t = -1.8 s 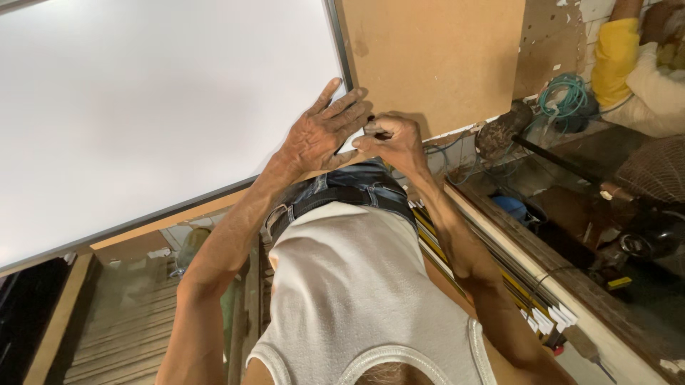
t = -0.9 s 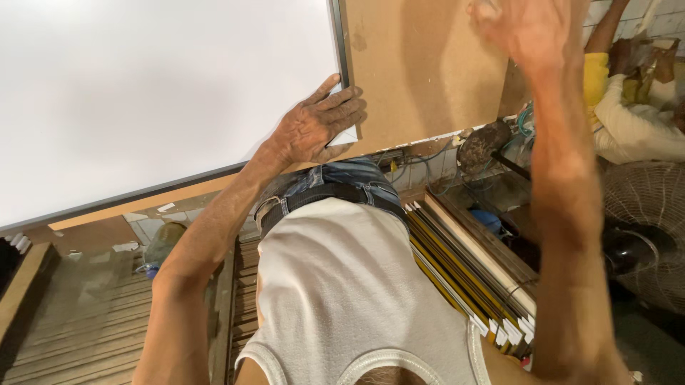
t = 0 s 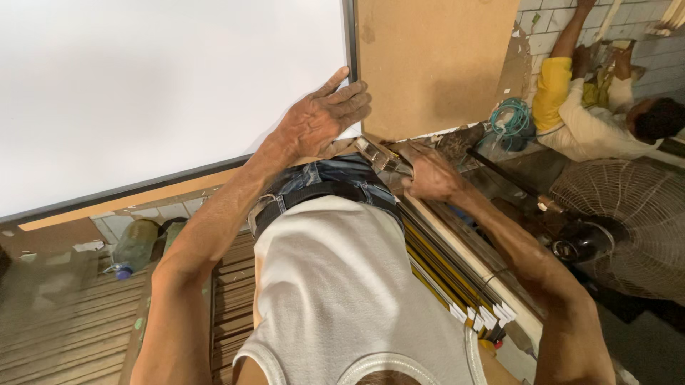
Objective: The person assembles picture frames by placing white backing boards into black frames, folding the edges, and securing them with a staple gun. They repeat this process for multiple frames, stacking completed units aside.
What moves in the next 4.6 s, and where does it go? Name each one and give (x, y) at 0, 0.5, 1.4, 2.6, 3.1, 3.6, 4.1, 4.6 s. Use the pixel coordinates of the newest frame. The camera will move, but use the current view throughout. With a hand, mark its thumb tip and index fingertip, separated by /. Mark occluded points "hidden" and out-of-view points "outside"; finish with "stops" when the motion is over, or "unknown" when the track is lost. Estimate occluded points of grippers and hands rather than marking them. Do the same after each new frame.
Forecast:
black picture frame with white backing and floral vase print: (166, 86) (166, 86) (166, 86) (175, 59) (225, 97) (226, 163) (115, 210) outside
chrome and yellow staple gun: (387, 159) (384, 155) (430, 56) (440, 69) (440, 69) (440, 69) (440, 69) hidden
white paper corner protector: (351, 129) (354, 133) (347, 120) (348, 129) (368, 156) (384, 181) (332, 205) outside
left hand: (352, 146)/(367, 107) (354, 152)/(366, 111) (348, 134)/(360, 100) outside unknown
right hand: (405, 179)/(394, 143) (395, 177)/(397, 154) (422, 74)/(432, 70) (245, 177)/(243, 163) (249, 166)/(239, 140) (435, 215)/(396, 185) (265, 198)/(260, 161) outside

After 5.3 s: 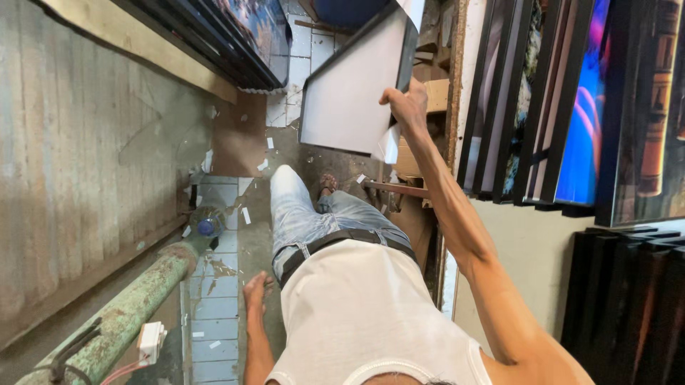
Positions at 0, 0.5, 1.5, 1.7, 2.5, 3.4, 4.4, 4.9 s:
black picture frame with white backing and floral vase print: (353, 86) (328, 2) outside outside outside outside hidden hidden
black picture frame with white backing and pottery print: (655, 112) (655, 112) (655, 112) (655, 112) (642, 42) (509, 265) outside outside
white paper corner protector: (387, 145) (343, 21) outside outside hidden hidden hidden hidden
left hand: (265, 264)/(270, 263) (196, 159)/(205, 164) (182, 123)/(194, 132) (209, 126)/(215, 135) (525, 134)/(554, 116) (462, 139)/(488, 112) (528, 372)/(527, 383) outside
right hand: (386, 103)/(392, 98) outside outside (296, 55)/(297, 58) (593, 213)/(575, 210) outside outside outside

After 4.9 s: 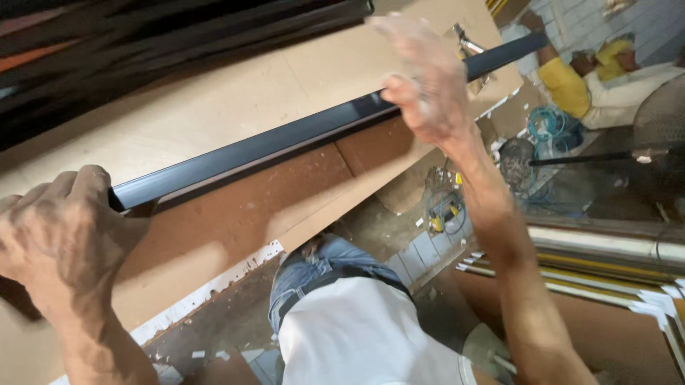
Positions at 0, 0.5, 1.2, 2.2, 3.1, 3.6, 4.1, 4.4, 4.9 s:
black picture frame with white backing and pottery print: (268, 155) (248, 135) (248, 189) (291, 150) (318, 119) stops
white and purple paper corner protector: hidden hidden hidden outside (369, 60) (361, 72) stops
left hand: (118, 188)/(97, 212) (138, 144)/(102, 135) (198, 137)/(181, 130) (278, 112)/(266, 106) (350, 46)/(349, 43) (348, 64)/(344, 63) (349, 66)/(346, 64) (354, 75)/(348, 64) (356, 79)/(356, 66)
right hand: (399, 82)/(394, 32) (419, 67)/(417, 66) (410, 99)/(416, 79) outside (382, 65)/(381, 49) (378, 83)/(373, 70) (380, 79)/(373, 68) (376, 80)/(372, 72) (370, 88)/(369, 75)

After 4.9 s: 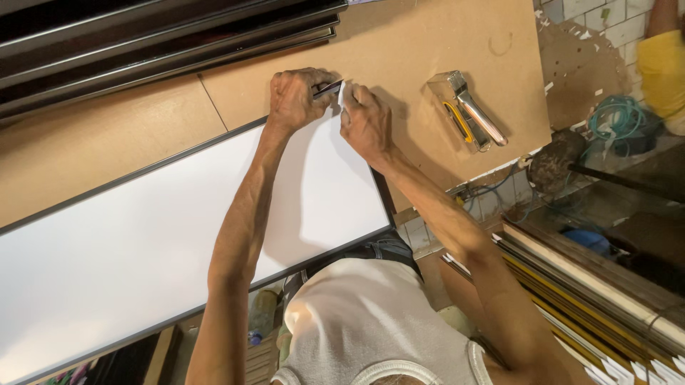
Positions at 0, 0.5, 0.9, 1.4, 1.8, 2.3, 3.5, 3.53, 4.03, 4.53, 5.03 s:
black picture frame with white backing and pottery print: (187, 235) (187, 235) (187, 235) (187, 235) (187, 235) (187, 235) (187, 235) (187, 235) (187, 235) (187, 235) (191, 272)
chrome and yellow staple gun: (468, 111) (468, 111) (468, 111) (468, 111) (468, 111) (459, 86) (378, 59) (378, 60) (472, 63) stops
left hand: (330, 98)/(332, 80) (363, 122)/(338, 80) (370, 111)/(342, 89) (362, 101)/(348, 88) (354, 99)/(338, 86) (352, 96)/(339, 86) (355, 98)/(341, 87) (356, 98)/(341, 86) (357, 94)/(340, 76) (367, 221)/(345, 212) (350, 237)/(346, 228)
right hand: (348, 110)/(348, 94) (365, 88)/(371, 85) (355, 97)/(329, 76) (348, 93)/(339, 85) (446, 91)/(466, 34) (475, 111)/(461, 87) (409, 45)/(415, 37) (408, 46)/(414, 38) (454, 32)/(439, 7) outside outside

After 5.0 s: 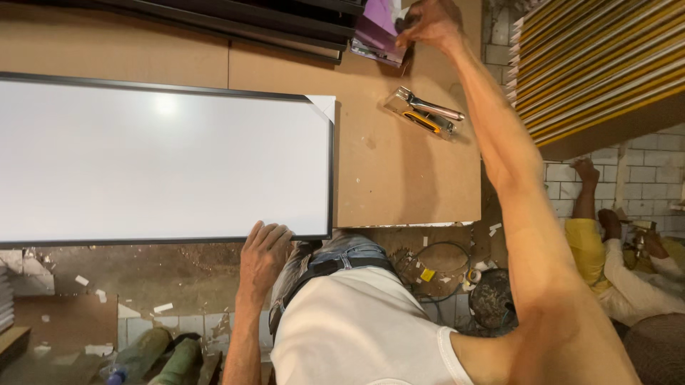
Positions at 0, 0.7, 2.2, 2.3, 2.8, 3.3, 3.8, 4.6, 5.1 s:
black picture frame with white backing and pottery print: (134, 163) (161, 177) (211, 167) stops
white and purple paper corner protector: (382, 16) (425, 133) (341, 213) (340, 213) (340, 213) (339, 215) (346, 206) stops
left hand: (288, 243)/(288, 232) (295, 216)/(296, 203) (324, 239)/(324, 225) (325, 239)/(325, 225) (328, 239)/(326, 226) (325, 236)/(325, 227) (326, 235)/(325, 218) (328, 231)/(330, 213) (335, 213)/(330, 209)
right hand: (389, 45)/(401, 24) (425, 169)/(419, 137) (355, 197)/(359, 199) (355, 196)/(359, 199) (354, 197)/(355, 198) (352, 198)/(354, 201) (355, 203)/(351, 195) (337, 198)/(347, 194) (341, 196)/(353, 192)

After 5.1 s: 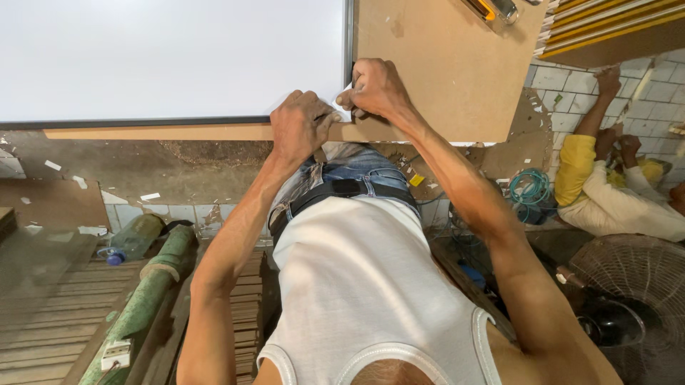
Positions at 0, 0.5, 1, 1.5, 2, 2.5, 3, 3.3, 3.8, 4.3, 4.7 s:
black picture frame with white backing and pottery print: (171, 51) (171, 51) (171, 51) (171, 51) (171, 51) (171, 51) (171, 51) (171, 51) outside outside outside
chrome and yellow staple gun: (497, 9) (497, 9) (497, 9) (477, 3) (395, 152) (386, 149) (418, 116) (449, 84) (433, 86) hidden hidden
white and purple paper corner protector: (342, 108) (346, 112) (341, 118) (344, 115) (353, 118) (355, 117) (352, 115) (350, 98) (345, 100) (318, 107) (314, 160)
left hand: (335, 117)/(328, 112) (344, 118)/(332, 104) (338, 122)/(326, 115) (341, 115)/(331, 116) (349, 119)/(342, 118) (350, 117)/(345, 118) (348, 116)/(339, 113) (338, 124)/(355, 108) (346, 116)/(346, 90) (72, 91)/(40, 103) (102, 116)/(108, 117)
right hand: (343, 95)/(358, 90) (349, 96)/(361, 90) (337, 109)/(348, 99) (478, 43)/(498, 17) (414, 179)/(402, 148) (397, 172)/(393, 145) (420, 137)/(433, 132) (444, 90)/(464, 87) outside outside outside

